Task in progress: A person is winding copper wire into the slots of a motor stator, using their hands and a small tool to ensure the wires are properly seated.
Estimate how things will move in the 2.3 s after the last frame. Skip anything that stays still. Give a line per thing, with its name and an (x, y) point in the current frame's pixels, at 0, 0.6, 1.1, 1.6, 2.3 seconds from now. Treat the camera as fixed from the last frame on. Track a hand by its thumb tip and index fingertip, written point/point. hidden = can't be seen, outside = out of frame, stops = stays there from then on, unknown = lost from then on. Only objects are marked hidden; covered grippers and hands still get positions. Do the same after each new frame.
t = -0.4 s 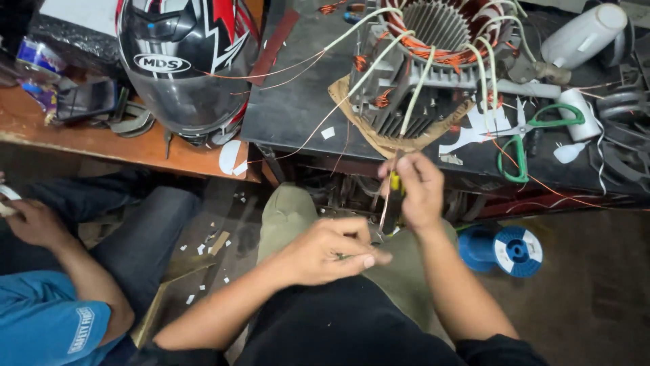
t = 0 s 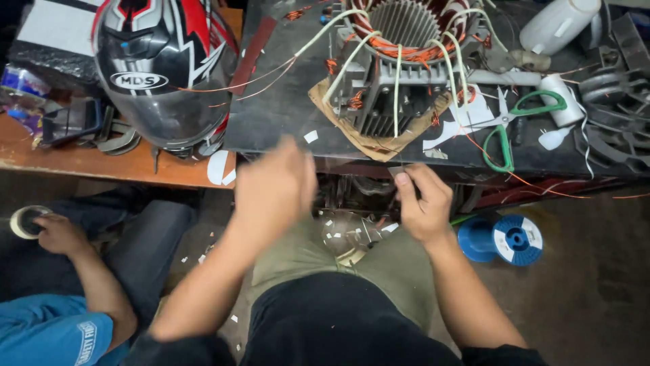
yellow and black utility knife: (425, 193) (435, 185) (443, 160) (419, 191) (425, 178)
copper lead wire with white sleeve: (395, 150) (363, 167) (361, 166) (363, 166) (355, 165)
left hand: (309, 158)/(298, 168) (350, 227)/(335, 247) (340, 227)/(327, 250) (341, 226)/(323, 249) (336, 231)/(319, 255)
right hand: (400, 171)/(394, 184) (370, 179)/(383, 184) (375, 171)/(384, 173) (365, 194)/(369, 190) (374, 168)/(378, 169)

